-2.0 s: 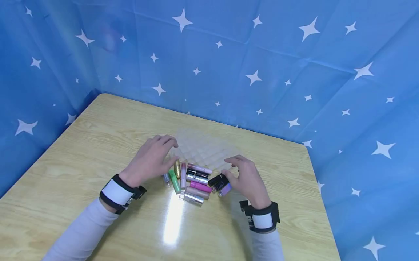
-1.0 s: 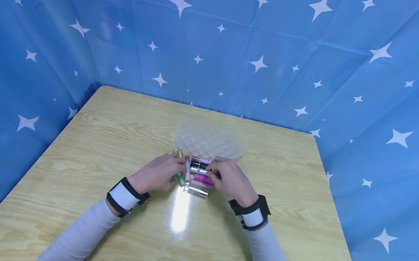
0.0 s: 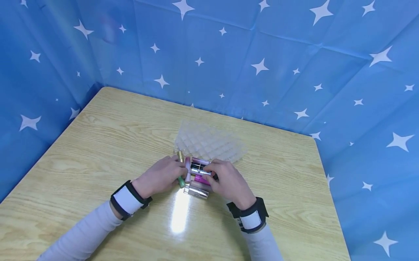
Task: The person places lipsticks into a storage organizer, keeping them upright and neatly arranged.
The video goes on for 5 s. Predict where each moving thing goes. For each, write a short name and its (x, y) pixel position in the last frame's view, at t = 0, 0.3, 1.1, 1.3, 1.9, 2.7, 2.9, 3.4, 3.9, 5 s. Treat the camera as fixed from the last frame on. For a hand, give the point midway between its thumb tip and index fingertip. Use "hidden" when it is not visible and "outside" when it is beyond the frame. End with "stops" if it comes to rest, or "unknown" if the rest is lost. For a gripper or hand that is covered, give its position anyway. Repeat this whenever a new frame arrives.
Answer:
green lipstick tube: (181, 181) (181, 181) (186, 174) (190, 170) (196, 165) (194, 156) (192, 147) (190, 130) (189, 123) (187, 128)
left hand: (181, 181) (182, 181) (187, 176) (191, 173) (197, 167) (196, 149) (194, 138) (191, 123) (191, 117) (189, 121)
right hand: (202, 174) (201, 174) (193, 176) (191, 174) (192, 171) (210, 156) (226, 150) stops

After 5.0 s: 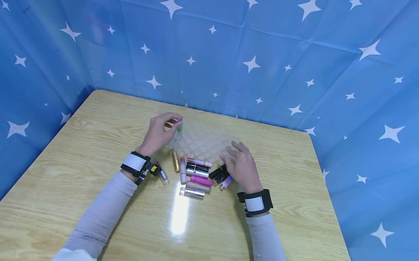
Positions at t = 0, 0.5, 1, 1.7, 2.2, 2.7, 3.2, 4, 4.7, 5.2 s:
clear-capped silver lipstick: (162, 175) (162, 175) (162, 175) (162, 175) (162, 175) (161, 174) (165, 174) (183, 164) (188, 164) (190, 160)
left hand: (182, 121) (181, 125) (182, 127) (182, 127) (174, 148) (160, 171) (164, 175) (184, 166) (188, 166) (188, 162)
right hand: (223, 151) (223, 151) (223, 151) (222, 151) (223, 151) (216, 151) (205, 157) (188, 165) stops

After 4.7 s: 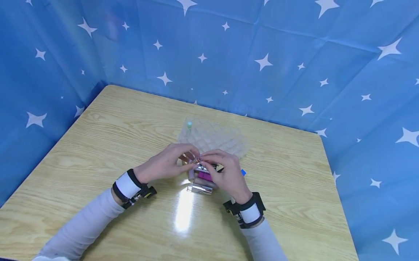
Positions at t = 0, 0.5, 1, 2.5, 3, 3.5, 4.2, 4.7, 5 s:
clear-capped silver lipstick: (198, 160) (201, 156) (199, 158) (191, 130) (188, 128) (188, 130) (186, 136) stops
left hand: (198, 162) (198, 159) (199, 157) (191, 123) (189, 122) (189, 125) (187, 131) stops
right hand: (200, 161) (199, 159) (197, 161) (231, 150) stops

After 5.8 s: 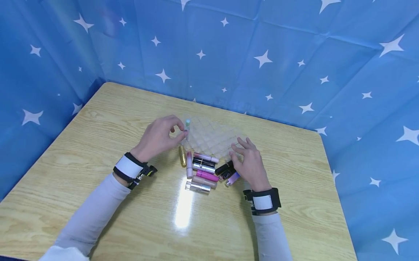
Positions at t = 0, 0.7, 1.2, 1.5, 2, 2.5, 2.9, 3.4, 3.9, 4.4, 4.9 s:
gold bullet-shaped lipstick: (183, 156) (184, 159) (182, 162) (181, 161) (194, 151) (201, 155) (202, 155) (201, 158) (202, 150) (202, 129) (198, 114)
left hand: (185, 133) (185, 157) (182, 162) (181, 164) (196, 155) (201, 157) (204, 155) (203, 157) (204, 145) (204, 124) (199, 109)

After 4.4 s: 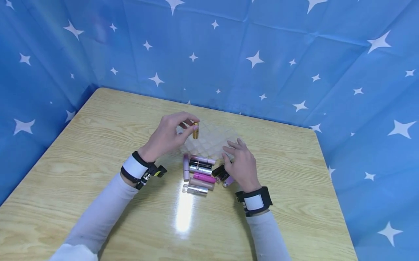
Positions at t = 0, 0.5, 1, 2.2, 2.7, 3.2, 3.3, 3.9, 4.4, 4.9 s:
gold bullet-shaped lipstick: (196, 130) (192, 116) (190, 117) (190, 122) stops
left hand: (197, 126) (192, 111) (192, 111) (192, 120) (192, 121) (192, 121) (192, 120) (194, 130) (187, 164) (185, 168)

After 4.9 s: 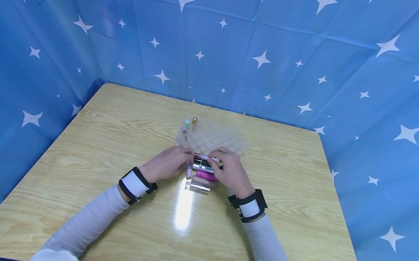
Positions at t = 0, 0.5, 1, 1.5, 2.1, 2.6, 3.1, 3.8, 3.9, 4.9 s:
pale pink gradient lipstick: (189, 168) (185, 170) (190, 164) (197, 162) (202, 156) (202, 156) (200, 161) (196, 145) (195, 140) (193, 120)
left hand: (189, 166) (184, 171) (186, 164) (199, 165) (201, 159) (202, 156) (201, 157) (197, 139) (197, 134) (193, 112)
right hand: (207, 159) (205, 160) (197, 163) (198, 160) (199, 159) (198, 161) (196, 163) (226, 148) stops

